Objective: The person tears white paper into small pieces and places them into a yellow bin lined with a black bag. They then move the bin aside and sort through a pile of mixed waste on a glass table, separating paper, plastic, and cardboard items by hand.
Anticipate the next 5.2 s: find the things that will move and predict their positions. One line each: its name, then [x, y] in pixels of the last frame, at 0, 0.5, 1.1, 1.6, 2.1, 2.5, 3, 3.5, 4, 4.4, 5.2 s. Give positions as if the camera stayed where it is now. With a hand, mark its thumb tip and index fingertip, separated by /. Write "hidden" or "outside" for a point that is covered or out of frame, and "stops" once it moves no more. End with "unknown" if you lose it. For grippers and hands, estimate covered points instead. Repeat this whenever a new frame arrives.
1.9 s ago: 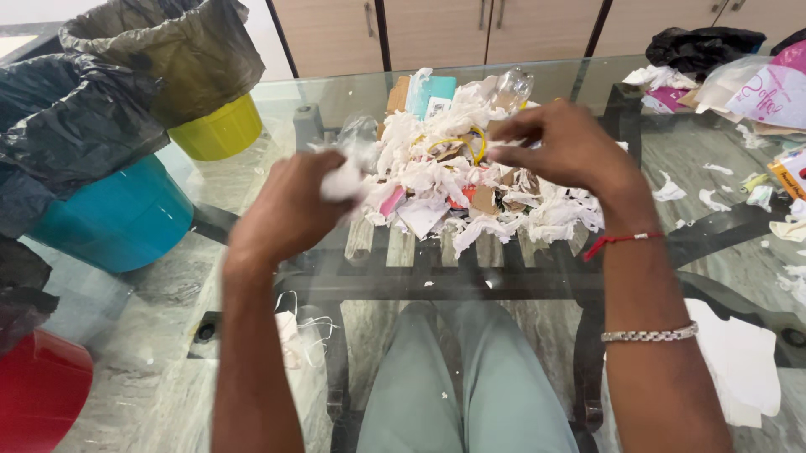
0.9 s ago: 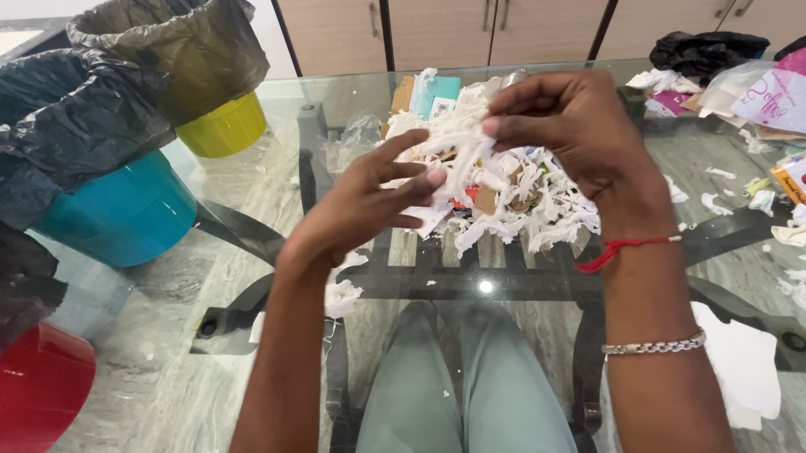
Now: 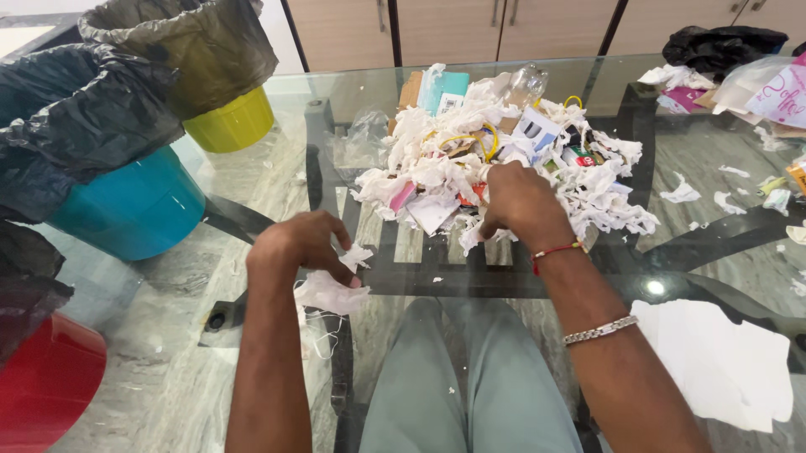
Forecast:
small white tissue scrap: hidden hidden [491, 211] [444, 140] [343, 266] [337, 283] [337, 283] hidden hidden hidden hidden
torn white tissue piece: hidden hidden hidden hidden hidden [587, 180] [565, 119] [538, 111] [388, 187] [338, 290] [337, 285]
crumpled white tissue clump: hidden hidden hidden hidden hidden hidden [442, 174] [442, 174] [442, 174] [431, 172] [469, 148]
left hand: [343, 289]/[342, 254] [372, 282]/[369, 223] [392, 241]/[381, 186] [440, 144]/[448, 134] [329, 267]/[344, 244] [374, 276]/[371, 225] [416, 235]/[413, 186] [440, 201]/[422, 148] [396, 198]/[386, 171] [336, 286]/[330, 262] [403, 217]/[381, 172]
right hand: [491, 237]/[504, 204] [509, 191]/[507, 186] [491, 203]/[502, 197] [447, 171]/[451, 159] [569, 191]/[583, 157] [600, 177]/[594, 163] [576, 124]/[591, 110] [549, 110]/[557, 104] [465, 164]/[460, 137] [457, 204]/[438, 190] [491, 158]/[481, 100]

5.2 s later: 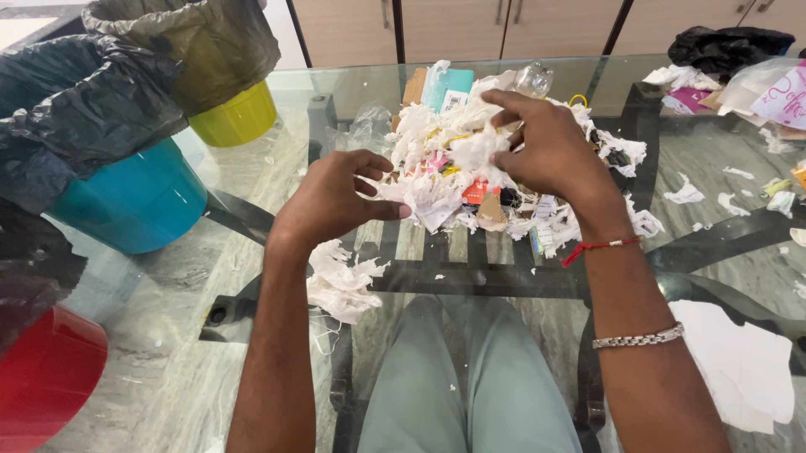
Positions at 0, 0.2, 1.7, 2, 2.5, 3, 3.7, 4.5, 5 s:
crumpled white tissue clump: [476, 148] [481, 155] [348, 285] [348, 285] [348, 285] [348, 285] [348, 285] hidden hidden
blue and white paper scrap: hidden hidden hidden hidden [526, 128] [430, 167] [316, 256] [317, 284] [317, 284]
white tissue scrap: hidden hidden hidden hidden hidden hidden hidden [539, 153] [441, 183]
left hand: [409, 216]/[387, 171] [419, 213]/[397, 168] [372, 272]/[374, 238] [388, 246]/[386, 202] [411, 218]/[405, 177] [437, 182]/[431, 140] [326, 246]/[333, 230] [388, 217]/[386, 189] [450, 155]/[463, 156]
right hand: [497, 159]/[488, 101] [506, 159]/[492, 105] [439, 204]/[433, 165] [562, 210]/[556, 190] [552, 122]/[559, 110] [456, 162]/[459, 151] [551, 196]/[563, 162] [566, 144]/[568, 136] [478, 179]/[470, 166]

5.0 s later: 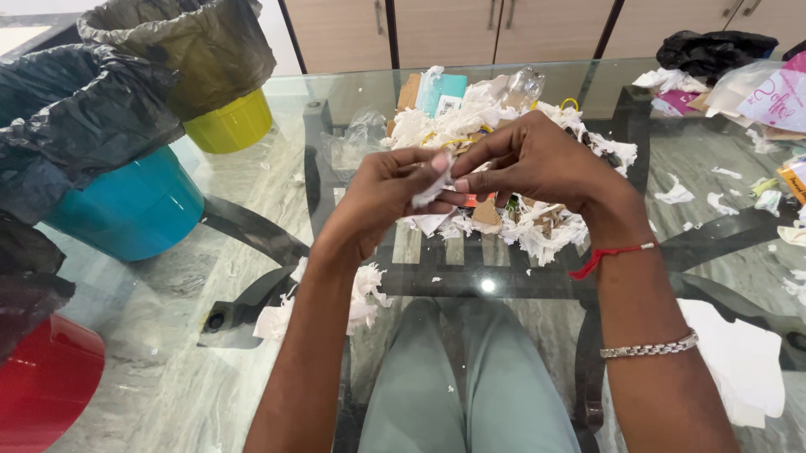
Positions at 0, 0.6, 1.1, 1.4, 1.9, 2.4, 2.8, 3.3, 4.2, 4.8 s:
white tissue scrap: [432, 187] [349, 265] [352, 278] hidden hidden hidden hidden hidden hidden hidden
white tissue shred: hidden hidden [503, 174] [433, 185] [337, 223] [335, 266] hidden hidden hidden hidden
brown and yellow cardboard piece: [486, 214] [486, 214] [486, 214] [486, 214] [486, 214] [478, 198] [497, 179] [710, 249] [676, 334] [676, 334]
left hand: [441, 159]/[454, 160] [346, 275]/[344, 253] [396, 248]/[389, 207] [434, 185]/[441, 179] [335, 225]/[337, 204] [315, 247]/[350, 243] [380, 233]/[383, 201] [415, 217]/[424, 189] [426, 205]/[402, 190] [410, 181]/[408, 168]
right hand: [469, 182]/[461, 170] [531, 233]/[532, 220] [513, 169]/[517, 160] [450, 177]/[451, 157] [484, 205]/[480, 194] [491, 198]/[490, 188] [496, 177]/[485, 149] [676, 226]/[680, 214] [686, 243]/[715, 193] [509, 212]/[485, 167]

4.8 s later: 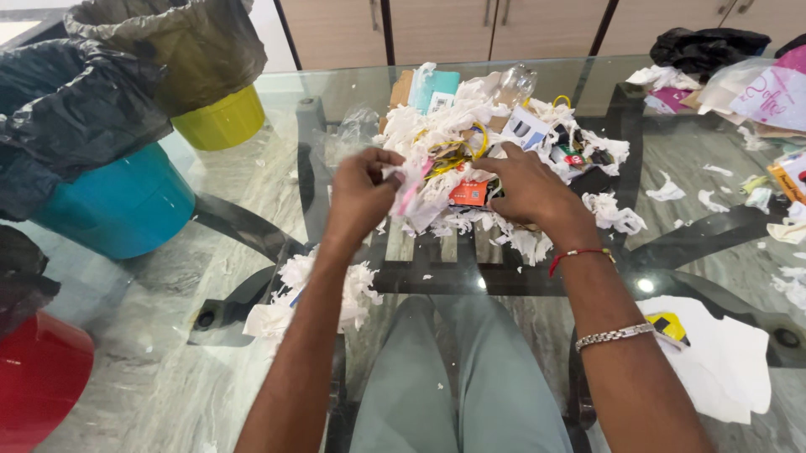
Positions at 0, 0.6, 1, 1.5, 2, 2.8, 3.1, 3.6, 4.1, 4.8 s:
long white tissue piece: [401, 184] [374, 193] [327, 290] [320, 299] [320, 299] [320, 299] [320, 299] hidden hidden hidden
thin white tissue strip: hidden [491, 159] [481, 151] [384, 178] [333, 259] [338, 279] hidden hidden hidden hidden
pink card strip: [411, 191] [411, 191] [411, 191] [411, 191] [411, 191] [419, 187] [427, 169] [476, 138] [471, 154] [661, 248]
left hand: [400, 180]/[398, 167] [356, 178]/[382, 159] [297, 294]/[326, 254] [393, 183]/[383, 115] [328, 283]/[355, 246] [365, 265]/[364, 223] [367, 262]/[365, 221] [426, 189]/[400, 113] [488, 206]/[495, 184] [397, 242]/[377, 190]
right hand: [499, 210]/[475, 165] [494, 172]/[486, 150] [478, 159]/[478, 143] [394, 169]/[391, 158] [438, 222]/[435, 203] [427, 229]/[429, 217] [448, 178]/[447, 164] [493, 117]/[501, 72] [455, 143]/[465, 99] [625, 231]/[651, 212]

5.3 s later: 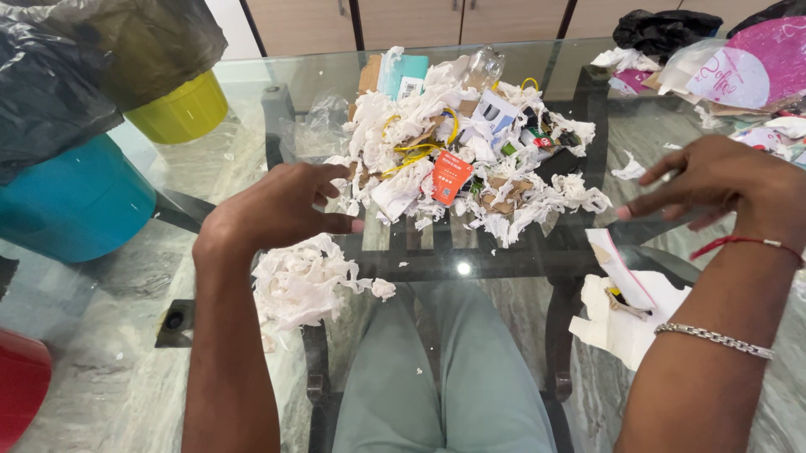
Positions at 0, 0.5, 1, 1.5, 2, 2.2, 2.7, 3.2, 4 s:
orange card tag: [450, 177] [450, 177] [440, 183] [464, 124] [590, 206] [640, 242] [656, 270] stops
ragged white tissue clump: hidden hidden hidden hidden [577, 193] [577, 193] [577, 193] [577, 193] [589, 163]
left hand: [361, 228]/[344, 171] [361, 219]/[345, 170] [369, 218]/[359, 173] [370, 219]/[358, 172] [368, 220]/[356, 172] [367, 221]/[354, 172] [370, 223]/[356, 172] [369, 223]/[356, 175] [374, 190]/[363, 160]
right hand: [625, 214]/[649, 188] [486, 182]/[481, 159] [453, 201]/[450, 175] [478, 114]/[462, 90] [599, 173]/[586, 168] [653, 200]/[632, 201] [608, 215]/[608, 218] [648, 191]/[654, 155] [601, 171]/[607, 152]

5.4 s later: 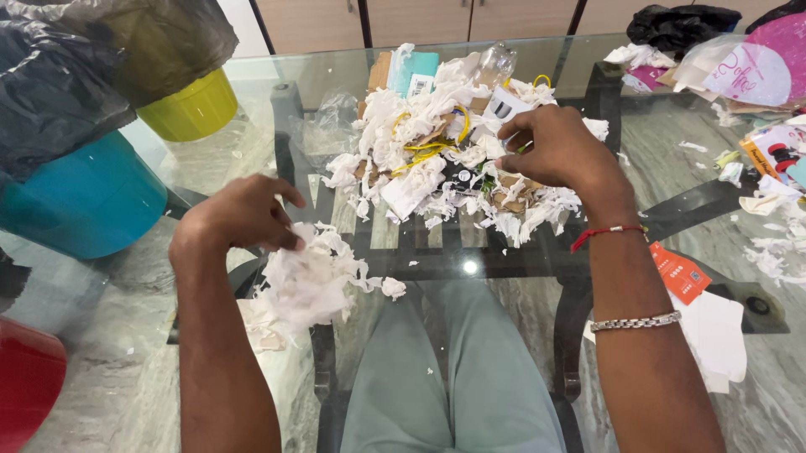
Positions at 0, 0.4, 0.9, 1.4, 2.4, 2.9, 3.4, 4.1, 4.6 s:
ragged white tissue clump: [306, 262] [311, 281] [311, 281] hidden hidden hidden hidden hidden hidden
white tissue piece: [550, 208] [550, 208] [553, 202] [527, 154] [319, 260] [327, 267] stops
crumpled brown cardboard scrap: [514, 193] [514, 193] [514, 193] [514, 193] [514, 193] [517, 193] [506, 150] [508, 123] [511, 143]
left hand: [300, 247]/[298, 209] [311, 257]/[319, 226] [345, 211]/[330, 164] [397, 176]/[388, 150] [330, 258]/[332, 215] [367, 250]/[348, 177] [366, 241]/[347, 174] stops
right hand: [502, 164]/[507, 136] [555, 189]/[564, 169] [563, 196]/[563, 189] [539, 143]/[549, 121] [524, 181]/[517, 169] [511, 191]/[514, 182] [503, 148]/[505, 135] [499, 124]/[512, 95] [500, 132]/[505, 119]

